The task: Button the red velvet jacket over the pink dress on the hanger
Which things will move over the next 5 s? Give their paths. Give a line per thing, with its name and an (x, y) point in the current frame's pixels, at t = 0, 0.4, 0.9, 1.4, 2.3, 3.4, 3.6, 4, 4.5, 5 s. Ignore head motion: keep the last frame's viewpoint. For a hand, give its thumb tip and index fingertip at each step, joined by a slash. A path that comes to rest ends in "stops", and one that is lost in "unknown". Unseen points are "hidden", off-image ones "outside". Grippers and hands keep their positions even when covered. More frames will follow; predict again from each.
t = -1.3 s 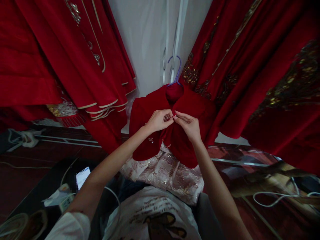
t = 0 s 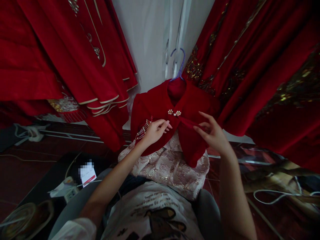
left hand: (168, 121)/(169, 126) (153, 126)/(147, 120) (154, 125)/(152, 121) (155, 123)/(154, 120) (153, 122)/(153, 118) (154, 141)/(155, 137) (154, 140)/(155, 137) (152, 140)/(153, 138) (152, 142)/(152, 138) (153, 140)/(153, 137)
right hand: (194, 128)/(198, 112) (175, 140)/(175, 125) (157, 126)/(161, 116) (157, 123)/(159, 117) (157, 121)/(158, 114) (170, 140)/(168, 138) (169, 141)/(168, 139) (165, 142)/(166, 138) (156, 139)/(155, 138) (157, 137)/(155, 137)

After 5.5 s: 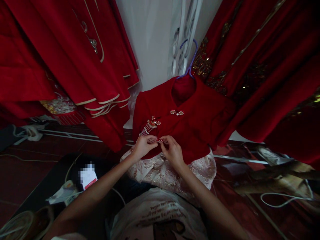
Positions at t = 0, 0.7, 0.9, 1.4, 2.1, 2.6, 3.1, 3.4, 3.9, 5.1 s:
red velvet jacket: (176, 122) (177, 122) (178, 121) (178, 122) (178, 122) (179, 122) (180, 123) (183, 123) (183, 120) (138, 136)
pink brocade dress: (167, 172) (167, 172) (167, 172) (167, 172) (167, 172) (167, 172) (167, 172) (167, 172) (167, 172) (176, 152)
left hand: (158, 143)/(158, 140) (158, 141)/(159, 139) (160, 144)/(160, 141) (160, 143)/(160, 143) (156, 129)/(156, 126) (158, 123)/(157, 122) (173, 120)/(174, 115) (181, 115)/(181, 112) (181, 111)/(183, 108) (145, 107)/(146, 104)
right hand: (163, 142)/(160, 140) (172, 138)/(170, 137) (166, 145)/(165, 141) (166, 145)/(165, 143) (167, 146)/(168, 145) (167, 148)/(169, 147) (176, 153)/(175, 151) (177, 151)/(174, 150) (184, 126)/(182, 123) (240, 95)/(239, 108)

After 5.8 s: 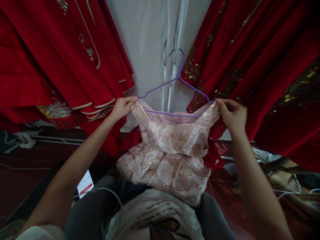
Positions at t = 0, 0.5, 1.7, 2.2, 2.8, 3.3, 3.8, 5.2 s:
pink brocade dress: (169, 153) (168, 156) (172, 159) (173, 159) (173, 157) (170, 152) stops
left hand: (138, 99)/(138, 99) (133, 104)/(134, 100) (162, 122)/(157, 121) (158, 122)/(153, 121) (160, 118)/(159, 121) (123, 107)/(124, 114) (125, 104)/(125, 111) (141, 134)/(144, 129)
right hand: (220, 101)/(217, 100) (215, 125)/(214, 124) (219, 124)/(219, 123) (237, 118)/(237, 116) (211, 96)/(209, 99) (211, 95)/(210, 105) (213, 95)/(212, 104) (209, 96)/(209, 107)

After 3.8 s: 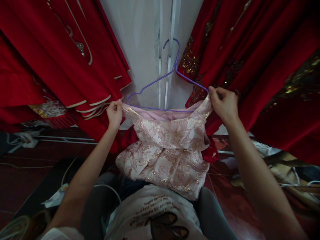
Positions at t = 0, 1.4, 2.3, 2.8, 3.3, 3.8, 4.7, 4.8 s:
red velvet jacket: (127, 139) (130, 140) (127, 130) (126, 124) (136, 121) (148, 113) (153, 113) (154, 113)
pink brocade dress: (166, 149) (165, 150) (167, 151) (166, 150) (168, 154) (168, 158) stops
left hand: (120, 100)/(120, 108) (138, 131)/(141, 126) unknown
right hand: (210, 88)/(209, 98) (205, 89)/(206, 101) (206, 90)/(207, 101) (201, 91)/(204, 99) (201, 94)/(203, 100) (181, 87)/(182, 96) (189, 87)/(190, 80) (197, 86)/(196, 79)

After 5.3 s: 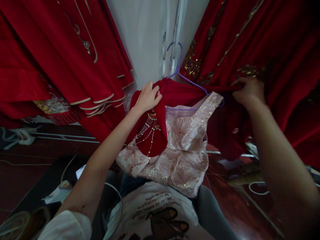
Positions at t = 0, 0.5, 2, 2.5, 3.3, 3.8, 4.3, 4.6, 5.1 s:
red velvet jacket: (162, 103) (163, 114) (168, 121) stops
left hand: (163, 94)/(160, 93) (165, 93)/(160, 94) (169, 113)/(166, 112) (168, 116)/(165, 113) (169, 114)/(167, 110) (170, 114)/(170, 110) stops
right hand: (235, 91)/(231, 85) (194, 109)/(191, 102) (175, 113)/(176, 108) (172, 113)/(172, 109) (172, 113)/(171, 108) (172, 113)/(171, 107) (169, 113)/(170, 108) (169, 112)/(170, 108) (172, 112)/(172, 107)

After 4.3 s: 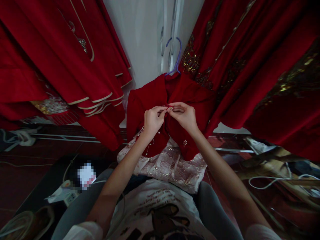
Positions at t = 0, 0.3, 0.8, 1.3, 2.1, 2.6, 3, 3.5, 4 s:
left hand: (167, 111)/(170, 108) (167, 110)/(170, 108) (169, 111)/(169, 107) (168, 110)/(170, 107) (166, 109)/(168, 107) (166, 118)/(166, 114) (161, 121)/(170, 122) (159, 126)/(156, 132) (158, 127)/(150, 119)
right hand: (168, 111)/(169, 106) (168, 110)/(169, 106) (171, 110)/(171, 105) (169, 108)/(169, 105) (167, 110)/(170, 104) (175, 131)/(177, 118) (184, 131)/(185, 123) (158, 135)/(166, 124) (158, 135)/(162, 124)

